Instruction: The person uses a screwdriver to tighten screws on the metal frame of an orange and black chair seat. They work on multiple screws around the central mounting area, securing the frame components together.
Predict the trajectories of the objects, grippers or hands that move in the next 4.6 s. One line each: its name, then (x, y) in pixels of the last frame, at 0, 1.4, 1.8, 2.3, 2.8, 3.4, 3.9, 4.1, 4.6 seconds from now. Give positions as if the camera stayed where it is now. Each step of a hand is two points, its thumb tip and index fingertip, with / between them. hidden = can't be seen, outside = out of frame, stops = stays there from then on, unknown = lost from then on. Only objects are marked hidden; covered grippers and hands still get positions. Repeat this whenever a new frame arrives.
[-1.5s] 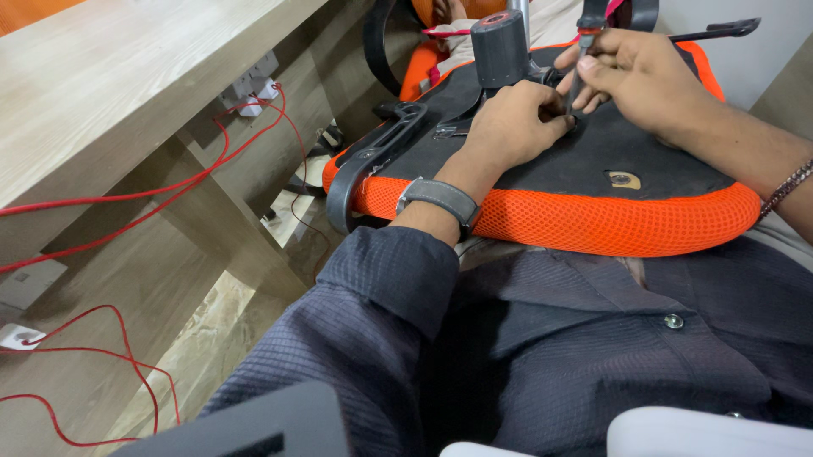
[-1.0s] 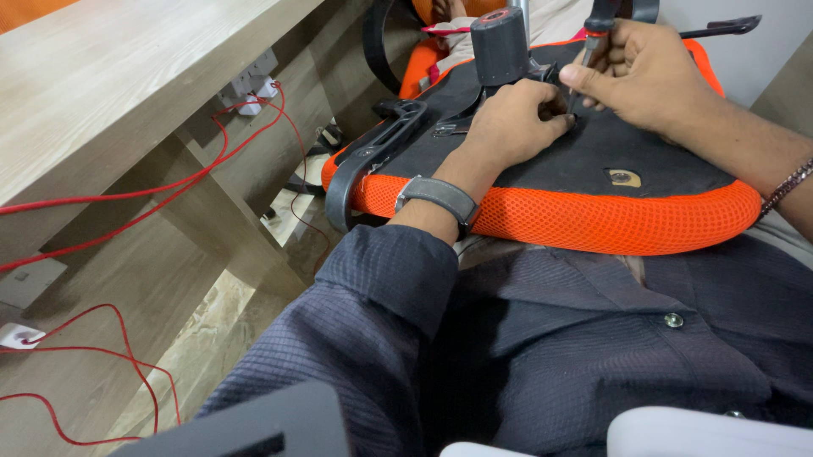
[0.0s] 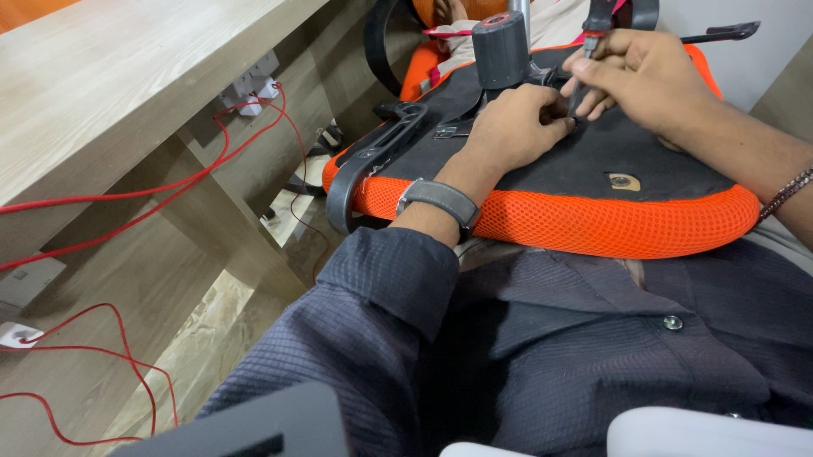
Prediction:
left hand: (572, 128)/(560, 118) (571, 128)/(559, 121) (572, 125)/(557, 120) (571, 130)/(558, 119) (511, 122)/(518, 109) (506, 136)/(477, 137) (463, 109)/(447, 118) (448, 93)/(439, 114) (438, 122)/(438, 114)
right hand: (579, 66)/(574, 71) (577, 71)/(583, 65) (578, 69)/(584, 67) (582, 74)/(576, 71) (580, 73)/(574, 66) (576, 83)/(573, 66) stops

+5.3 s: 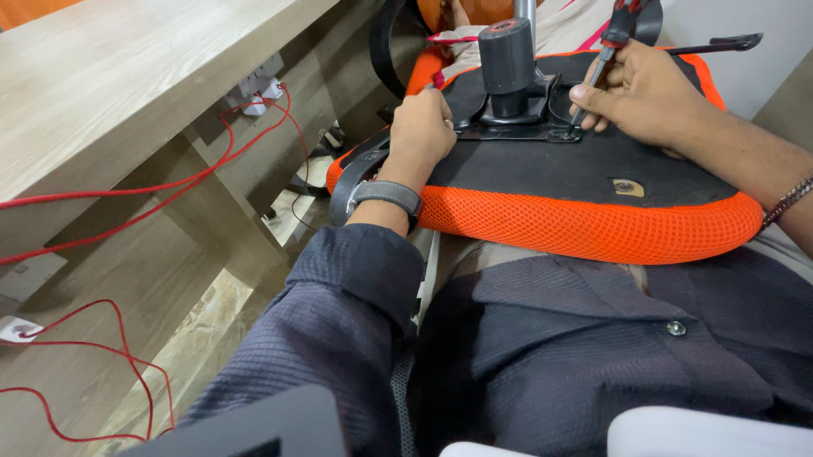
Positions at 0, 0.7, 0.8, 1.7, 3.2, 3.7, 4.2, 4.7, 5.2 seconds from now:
red and black screwdriver: (606, 55) (608, 54) (607, 53) (607, 54) (608, 54) (606, 53) (594, 54) (532, 30) (496, 45)
right hand: (577, 91)/(584, 85) (578, 92)/(584, 85) (577, 92)/(584, 85) (578, 90)/(586, 82) (577, 91)/(586, 87) (577, 82)/(584, 84) (569, 87)/(578, 89) (518, 48)/(520, 49) (479, 61)/(485, 55)

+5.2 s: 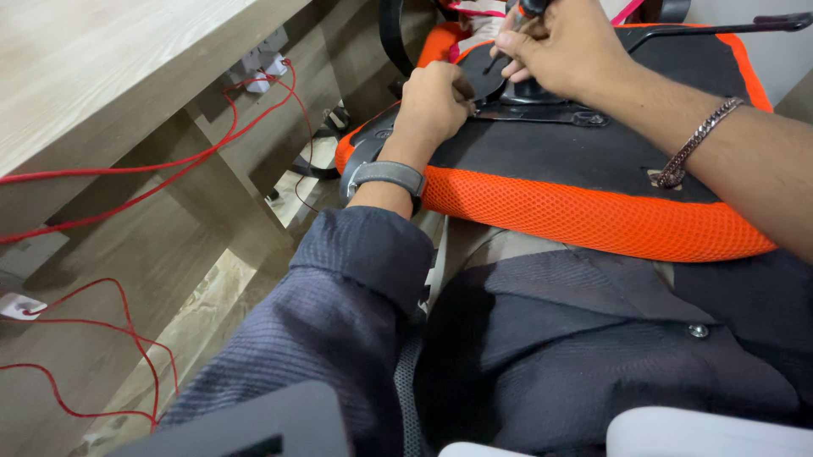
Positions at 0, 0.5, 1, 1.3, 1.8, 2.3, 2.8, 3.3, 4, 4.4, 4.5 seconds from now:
red and black screwdriver: (520, 19) (500, 38) (507, 32) (508, 35) (505, 38) (503, 42) (499, 44) (491, 35) (493, 29) (483, 32) (485, 26)
right hand: (501, 36)/(507, 30) (482, 57)/(490, 67) (489, 50)/(495, 49) (490, 53)/(496, 50) (488, 54)/(492, 56) (486, 58)/(489, 59) (482, 64)/(481, 68) (474, 55)/(480, 61) (473, 47)/(494, 49) (468, 61)/(473, 65) (474, 56)/(481, 61)

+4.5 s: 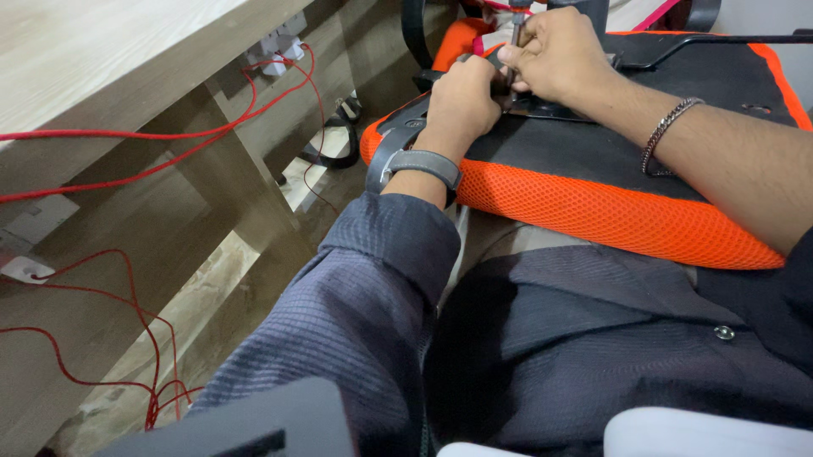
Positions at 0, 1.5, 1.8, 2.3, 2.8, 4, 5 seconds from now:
red and black screwdriver: (518, 23) (529, 44) (531, 42) (540, 27) (545, 28) (531, 29) (539, 41)
left hand: (495, 98)/(490, 82) (484, 109)/(478, 93) (491, 111)/(484, 96) (476, 89)/(475, 77) (478, 94)/(475, 86) (504, 112)/(499, 96) (484, 102)/(488, 86)
right hand: (504, 53)/(510, 59) (505, 66)/(507, 72) (505, 66)/(507, 71) (517, 39)/(517, 50) (520, 43)/(519, 49) (512, 60)/(522, 62) (519, 78)/(519, 82)

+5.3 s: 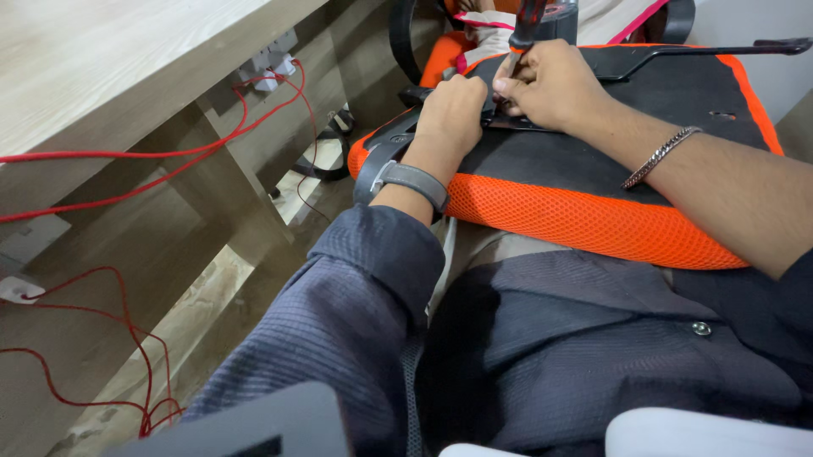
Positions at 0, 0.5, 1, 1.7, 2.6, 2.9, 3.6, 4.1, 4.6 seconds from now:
red and black screwdriver: (516, 55) (499, 57) (515, 50) (513, 48) (503, 34) (495, 27) (492, 40) (501, 43) (508, 40)
left hand: (468, 113)/(473, 100) (475, 108)/(473, 96) (481, 107)/(474, 100) (489, 106)/(481, 95) (487, 104)/(474, 96) (485, 111)/(475, 99) (487, 110)/(471, 97) (478, 115)/(478, 97) (477, 112)/(475, 96)
right hand: (498, 84)/(500, 86) (490, 80)/(495, 78) (489, 74)/(495, 79) (490, 72)/(503, 78) (502, 18)/(488, 23) (482, 32)/(493, 30) (483, 47)/(493, 42) (491, 51)/(506, 32) (496, 45)/(512, 30)

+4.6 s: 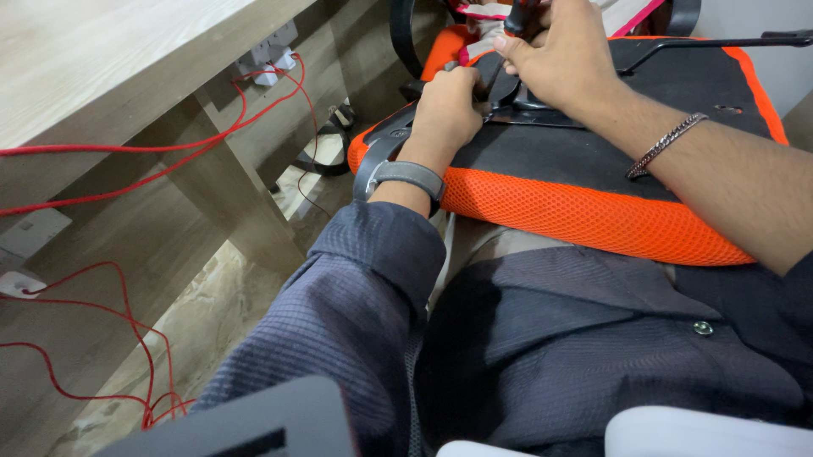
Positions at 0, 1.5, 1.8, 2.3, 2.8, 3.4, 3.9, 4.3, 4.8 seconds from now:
left hand: (479, 108)/(478, 92) (478, 104)/(472, 91) (479, 99)/(470, 89) (486, 93)/(472, 76) (489, 101)/(475, 90) (486, 109)/(475, 98) (482, 111)/(474, 97) (491, 106)/(477, 95) (488, 103)/(480, 80)
right hand: (499, 39)/(516, 24) (490, 49)/(490, 50) (487, 53)/(489, 60) (498, 41)/(509, 47) (492, 74)/(497, 72) (494, 83)/(502, 80) (490, 76)/(496, 75) stops

